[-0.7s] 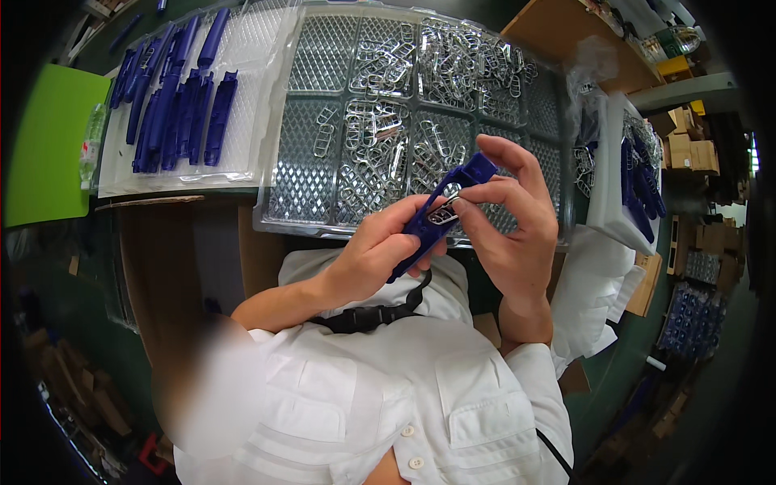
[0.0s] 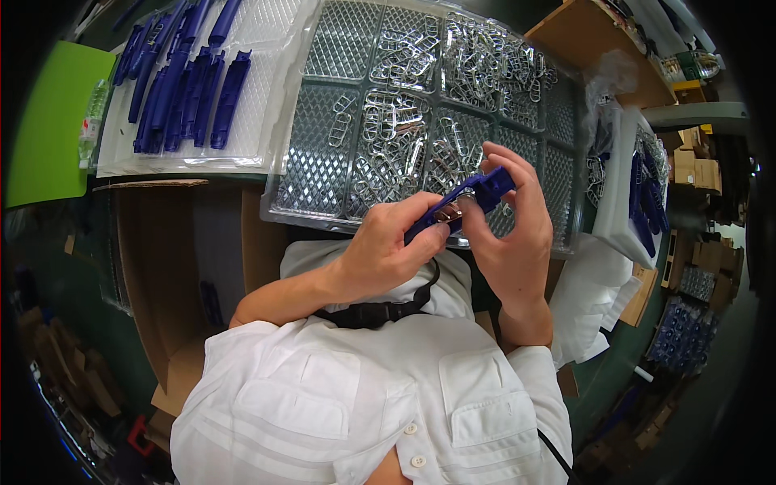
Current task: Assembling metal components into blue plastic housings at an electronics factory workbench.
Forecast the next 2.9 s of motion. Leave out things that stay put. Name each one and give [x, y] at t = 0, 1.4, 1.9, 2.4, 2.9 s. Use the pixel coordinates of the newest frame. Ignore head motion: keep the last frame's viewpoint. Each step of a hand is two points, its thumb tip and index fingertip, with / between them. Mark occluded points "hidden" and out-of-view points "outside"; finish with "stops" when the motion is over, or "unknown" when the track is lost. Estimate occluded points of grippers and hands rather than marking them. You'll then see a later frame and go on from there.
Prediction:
blue plastic housing: [458, 204] [454, 216] [433, 9] outside hidden
silver oval metal insert: [455, 209] [485, 217] [459, 7] hidden hidden
left hand: [440, 227]/[448, 217] [418, 243]/[433, 190] [407, 26]/[399, 1] outside [167, 286]/[162, 280]
right hand: [475, 193]/[508, 159] [495, 211]/[516, 189] [523, 198]/[540, 176] [521, 175]/[526, 156] [419, 75]/[415, 54]

